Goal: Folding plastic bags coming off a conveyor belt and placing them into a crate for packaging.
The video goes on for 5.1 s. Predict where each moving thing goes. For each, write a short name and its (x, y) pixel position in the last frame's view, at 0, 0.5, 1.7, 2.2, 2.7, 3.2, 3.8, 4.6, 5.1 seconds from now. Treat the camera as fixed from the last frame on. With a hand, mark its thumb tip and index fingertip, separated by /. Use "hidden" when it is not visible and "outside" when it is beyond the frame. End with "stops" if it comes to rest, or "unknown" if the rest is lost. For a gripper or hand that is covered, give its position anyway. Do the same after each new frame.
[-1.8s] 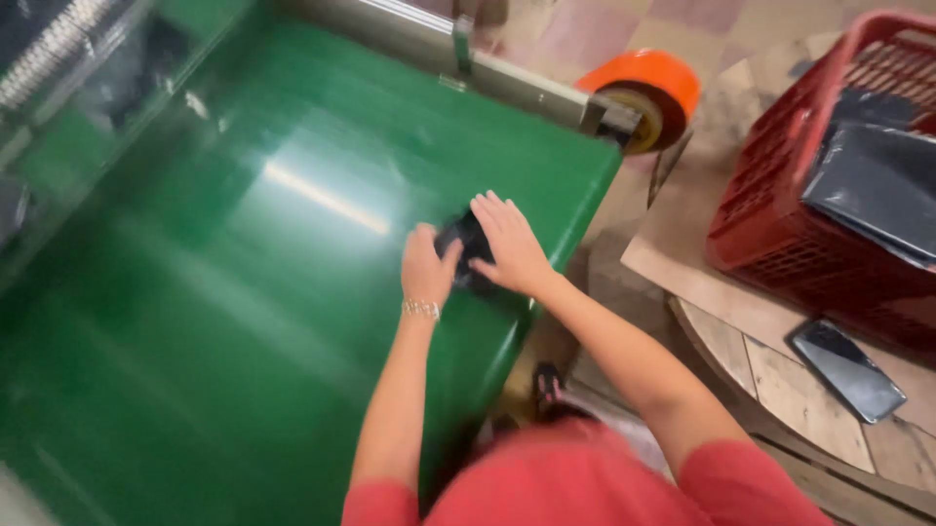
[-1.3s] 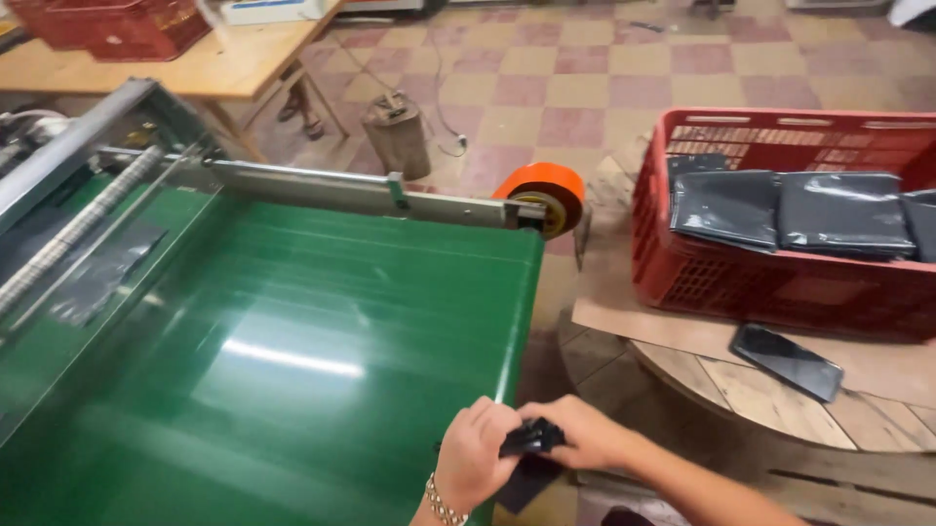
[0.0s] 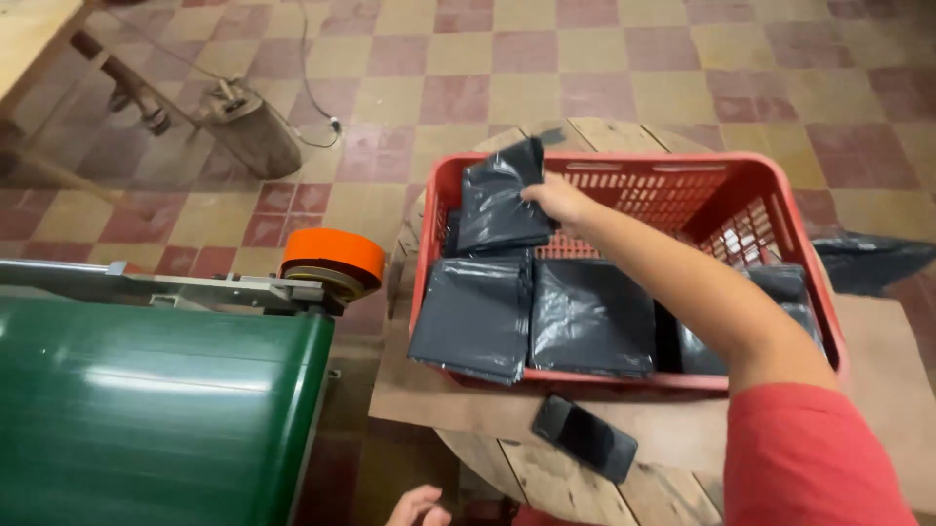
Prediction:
folded black plastic bag bundle: (502, 197) (481, 230) (414, 301) hidden hidden hidden hidden hidden hidden
black plastic bag: outside outside outside (68, 513) (73, 512) (59, 510) (18, 519) (114, 512) (106, 507)
left hand: (441, 514)/(439, 493) (446, 488)/(444, 476) outside outside outside outside outside outside outside
right hand: (520, 196)/(514, 191) (497, 223)/(491, 234) (253, 462)/(243, 435) (221, 438)/(236, 388) (207, 426)/(226, 381) (193, 431)/(214, 406) (151, 424)/(146, 394) (110, 423)/(110, 412) (94, 421)/(81, 390)

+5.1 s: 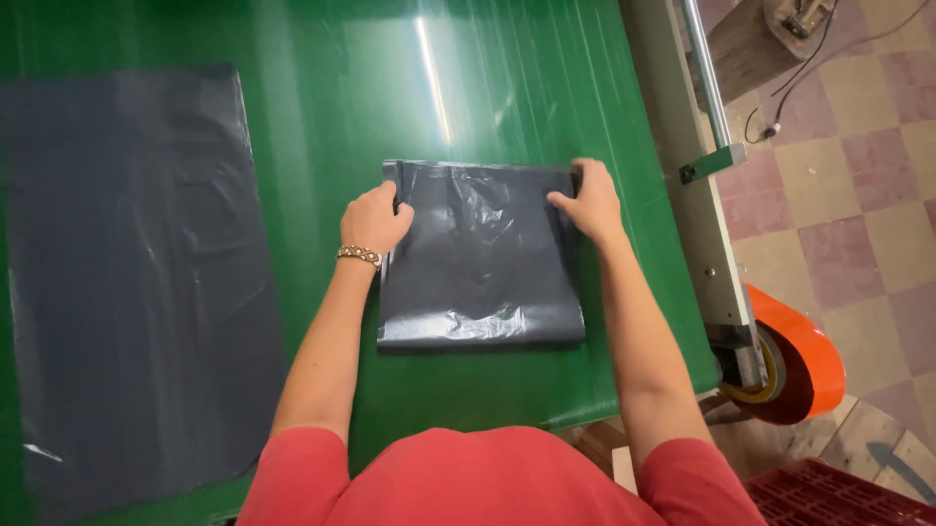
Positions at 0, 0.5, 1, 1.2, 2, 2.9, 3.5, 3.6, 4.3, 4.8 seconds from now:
black plastic bag: (480, 256) (482, 256) (475, 312) (476, 314) (482, 311) (524, 318) (512, 327) stops
black plastic bag: (139, 285) (139, 285) (139, 285) (139, 285) (139, 285) (139, 285) (152, 285) (157, 287) (167, 289) (194, 310)
left hand: (402, 208)/(391, 209) (472, 247)/(474, 253) (374, 265)/(382, 261) (394, 284)/(380, 260) (423, 364)/(409, 297) (491, 299)/(474, 295) (289, 471)/(225, 431) (287, 495)/(225, 446) (238, 448)/(239, 435) outside
right hand: (549, 198)/(575, 167) (537, 198)/(542, 171) (555, 347)/(545, 341) (557, 345)/(547, 338) (541, 309)/(576, 267) (543, 342)/(546, 330) (339, 453)/(332, 419) (306, 453)/(292, 415) (250, 418)/(215, 423) (268, 456)/(249, 464)

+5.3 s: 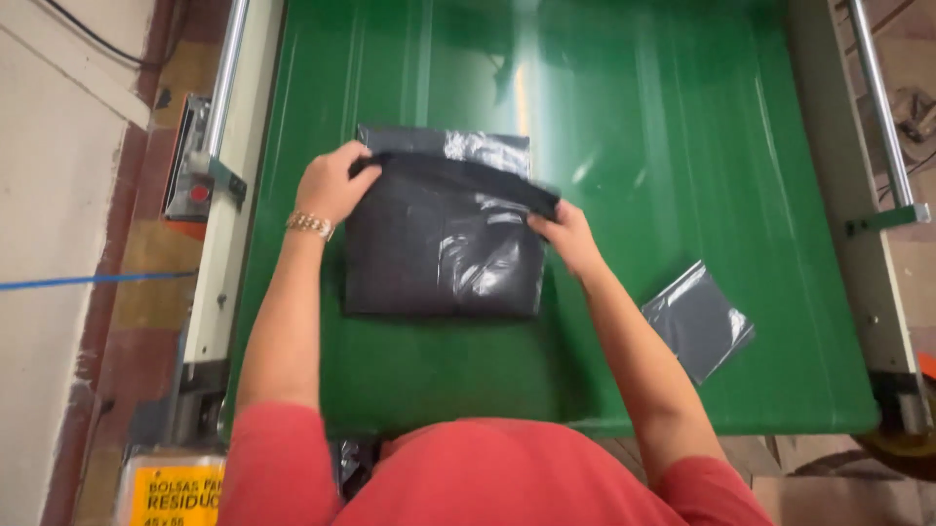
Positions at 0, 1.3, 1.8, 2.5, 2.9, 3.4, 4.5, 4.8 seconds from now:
black plastic bag: (445, 226) (436, 234) (448, 250) (448, 252) (456, 250) (475, 282) (735, 327) (731, 334)
left hand: (378, 174)/(370, 160) (344, 190)/(382, 187) (383, 214)/(365, 184) (444, 264)/(423, 216) (397, 289)/(386, 295) (430, 261)/(430, 263) (690, 282)/(667, 276) (688, 296)/(667, 287)
right hand: (528, 217)/(530, 212) (518, 252)/(509, 242) (526, 229)/(522, 223) (457, 247)/(471, 207) (425, 325)/(412, 280) (494, 309)/(484, 308) (730, 344)/(781, 333) (722, 348)/(770, 335)

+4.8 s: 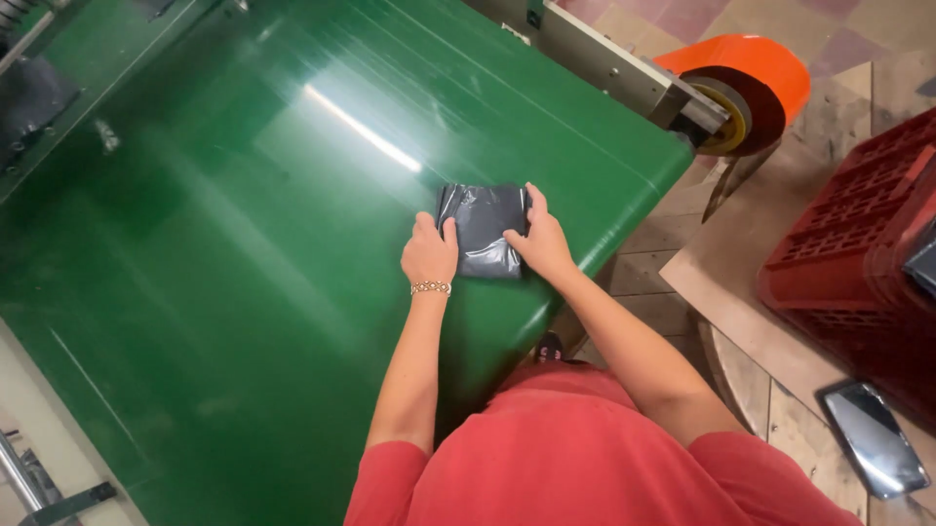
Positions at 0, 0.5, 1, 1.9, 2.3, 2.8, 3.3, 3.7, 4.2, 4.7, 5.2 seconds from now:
black plastic bag: (484, 234) (497, 249) (516, 391) outside outside outside outside outside hidden hidden hidden
black plastic bag: (484, 229) (493, 248) (523, 422) outside outside outside outside outside hidden hidden hidden
black plastic bag: hidden outside outside outside outside outside outside outside (428, 176) (429, 179) (422, 215)
left hand: (452, 220)/(433, 230) (483, 233)/(467, 222) (524, 369)/(474, 310) (746, 398)/(746, 409) outside outside outside (674, 260)/(659, 225) (527, 336)/(500, 295) (521, 303)/(498, 282) (440, 339)/(437, 334)
right hand: (505, 235)/(528, 186) (504, 250)/(512, 173) (531, 383)/(528, 360) outside outside outside outside outside/(887, 398) (564, 188)/(602, 152) (568, 151)/(574, 120) (597, 214)/(569, 198)

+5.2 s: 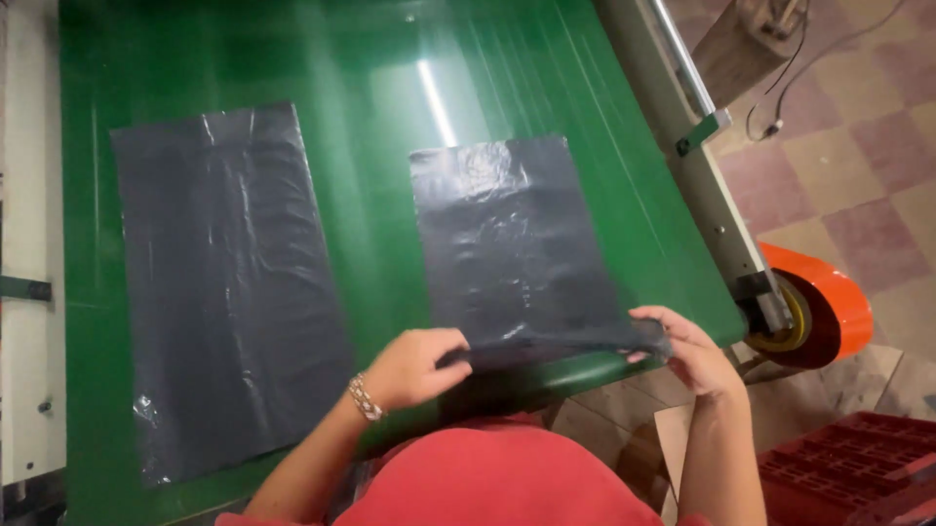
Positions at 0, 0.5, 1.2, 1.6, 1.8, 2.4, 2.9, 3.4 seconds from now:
black plastic bag: (515, 248) (501, 238) (500, 230) (501, 244) (506, 257) (513, 267) (519, 254) (538, 270)
left hand: (467, 366)/(463, 359) (430, 186)/(416, 175) (507, 215)/(497, 207) (397, 221)/(439, 223) (392, 240)/(432, 241) (518, 282)/(504, 245) (465, 310)/(455, 310) (478, 234)/(495, 268)
right hand: (652, 342)/(634, 312) (565, 186)/(572, 182) (533, 175)/(538, 161) (570, 244)/(567, 239) (576, 282)/(573, 278) (480, 270)/(492, 228) (490, 324)/(482, 277) (548, 317)/(539, 310)

